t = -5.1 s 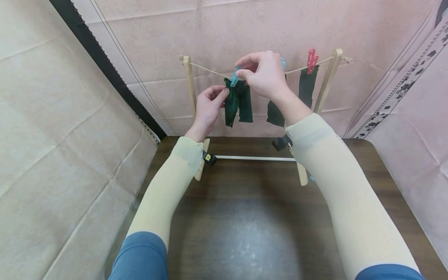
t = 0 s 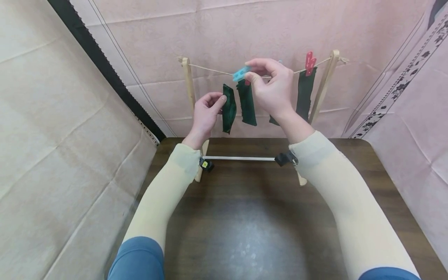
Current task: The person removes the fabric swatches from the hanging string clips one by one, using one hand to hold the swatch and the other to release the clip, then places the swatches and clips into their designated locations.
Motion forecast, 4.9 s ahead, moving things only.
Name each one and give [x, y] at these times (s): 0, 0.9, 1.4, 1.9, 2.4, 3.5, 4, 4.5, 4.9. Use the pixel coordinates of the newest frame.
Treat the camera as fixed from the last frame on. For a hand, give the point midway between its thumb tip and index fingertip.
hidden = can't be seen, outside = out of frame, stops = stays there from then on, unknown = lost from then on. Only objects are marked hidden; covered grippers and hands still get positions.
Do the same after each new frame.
dark green fabric swatch: [229, 109] [228, 119] [228, 128] [228, 140] [224, 153] [217, 170] [214, 175] [204, 177] [195, 183]
light blue clothespin: [241, 74] [254, 101] [259, 116] [265, 125] [272, 136] [284, 156] [287, 161] [296, 165] [299, 168]
left hand: [224, 96] [223, 108] [223, 118] [223, 129] [220, 144] [212, 162] [208, 168] [199, 169] [189, 173]
right hand: [244, 68] [260, 95] [263, 113] [270, 122] [277, 134] [288, 152] [293, 159] [302, 163] [305, 166]

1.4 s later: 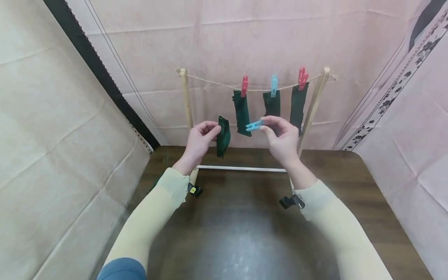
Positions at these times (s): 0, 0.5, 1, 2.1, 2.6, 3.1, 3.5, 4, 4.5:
dark green fabric swatch: [223, 137] [223, 148] [220, 161] [211, 178] [208, 183] [199, 185] [189, 191] [181, 198] [179, 196]
light blue clothespin: [254, 126] [260, 135] [266, 146] [278, 165] [281, 170] [289, 174] [293, 177] [291, 177] [296, 175]
left hand: [218, 127] [218, 138] [216, 152] [207, 170] [203, 176] [193, 177] [183, 181] [176, 184] [175, 183]
right hand: [258, 123] [264, 132] [271, 144] [282, 161] [286, 169] [295, 172] [298, 175] [296, 175] [302, 175]

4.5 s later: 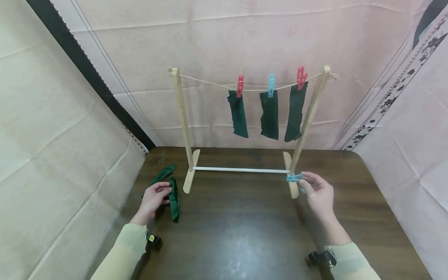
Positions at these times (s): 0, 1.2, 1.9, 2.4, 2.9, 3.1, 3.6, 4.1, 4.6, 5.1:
light blue clothespin: [295, 177] [299, 177] [305, 180] [315, 185] [323, 189] stops
left hand: [170, 186] [166, 182] [167, 177] [171, 175] [174, 175] [176, 174] [179, 175] [179, 174] stops
right hand: [301, 177] [305, 175] [310, 179] [320, 185] [327, 190] [328, 191] [326, 194] [327, 195] [327, 194] [330, 186]

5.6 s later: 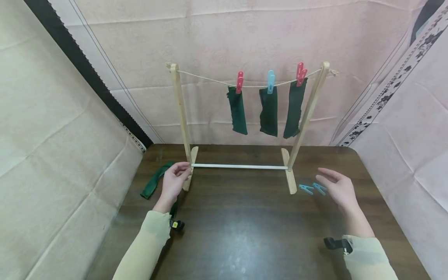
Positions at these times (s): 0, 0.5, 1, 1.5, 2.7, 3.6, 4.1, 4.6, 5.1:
left hand: [189, 167] [199, 162] [203, 159] [212, 156] [231, 146] [234, 120] [235, 121] [237, 124] [235, 126]
right hand: [317, 172] [305, 166] [297, 165] [288, 161] [263, 153] [247, 92] [243, 77] [240, 71] [238, 73]

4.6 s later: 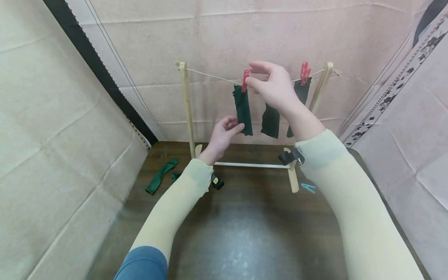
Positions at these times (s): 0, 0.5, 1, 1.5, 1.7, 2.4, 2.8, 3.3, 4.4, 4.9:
dark green fabric swatch: [243, 110] [240, 111] [239, 113] [239, 115] [239, 115] [237, 115] [236, 116] [237, 139] [237, 141] [236, 143]
left hand: [241, 122] [240, 124] [238, 125] [240, 127] [239, 127] [238, 126] [237, 128] [235, 135] [234, 136] [233, 138]
right hand: [246, 71] [244, 72] [241, 77] [243, 81] [243, 81] [244, 80] [245, 79] [246, 76] [250, 70] [256, 80]

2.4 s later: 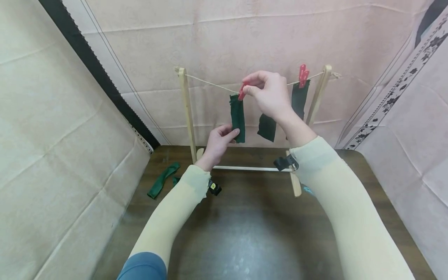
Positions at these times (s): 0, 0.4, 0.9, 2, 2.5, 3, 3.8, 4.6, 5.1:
dark green fabric swatch: [237, 118] [236, 119] [237, 142] [237, 144] [236, 146] [234, 152] [229, 160] [219, 168] [210, 177]
red clothespin: [243, 91] [243, 89] [245, 87] [247, 83] [252, 87] [255, 108] [268, 145] [278, 163] [285, 173]
left hand: [237, 129] [237, 131] [235, 138] [234, 139] [233, 142] [231, 147] [227, 155] [217, 163] [207, 172]
right hand: [242, 84] [243, 82] [244, 80] [248, 74] [254, 84] [259, 106] [270, 144] [280, 161] [287, 172]

